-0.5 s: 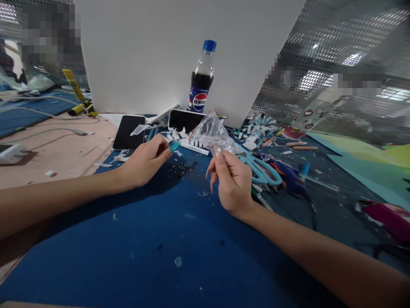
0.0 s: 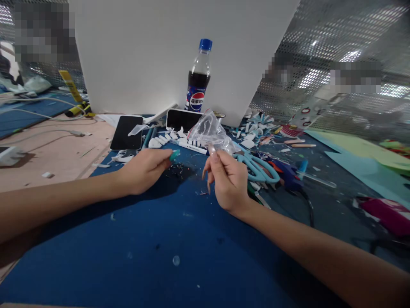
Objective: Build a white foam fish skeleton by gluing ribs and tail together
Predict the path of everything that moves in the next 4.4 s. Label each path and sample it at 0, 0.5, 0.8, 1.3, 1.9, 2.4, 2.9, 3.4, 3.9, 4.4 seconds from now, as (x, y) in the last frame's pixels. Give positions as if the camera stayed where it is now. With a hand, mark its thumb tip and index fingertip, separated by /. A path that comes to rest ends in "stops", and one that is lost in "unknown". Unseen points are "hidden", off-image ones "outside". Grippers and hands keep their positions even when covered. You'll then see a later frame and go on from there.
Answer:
left hand: (170, 158)/(161, 167) (177, 174)/(164, 175) (172, 169)/(165, 170) (173, 168)/(164, 168) (170, 163)/(167, 163) (171, 173)/(174, 174) (171, 174)/(173, 175) (175, 176)/(171, 177) (176, 166)/(170, 171) (186, 169)/(178, 182)
right hand: (211, 153)/(207, 177) (210, 154)/(207, 178) (209, 154)/(207, 178) (210, 154)/(207, 177) (209, 154)/(206, 178) (208, 155)/(207, 178) (208, 155)/(207, 179) (207, 157)/(206, 182) (210, 154)/(208, 181) (209, 167)/(205, 192)

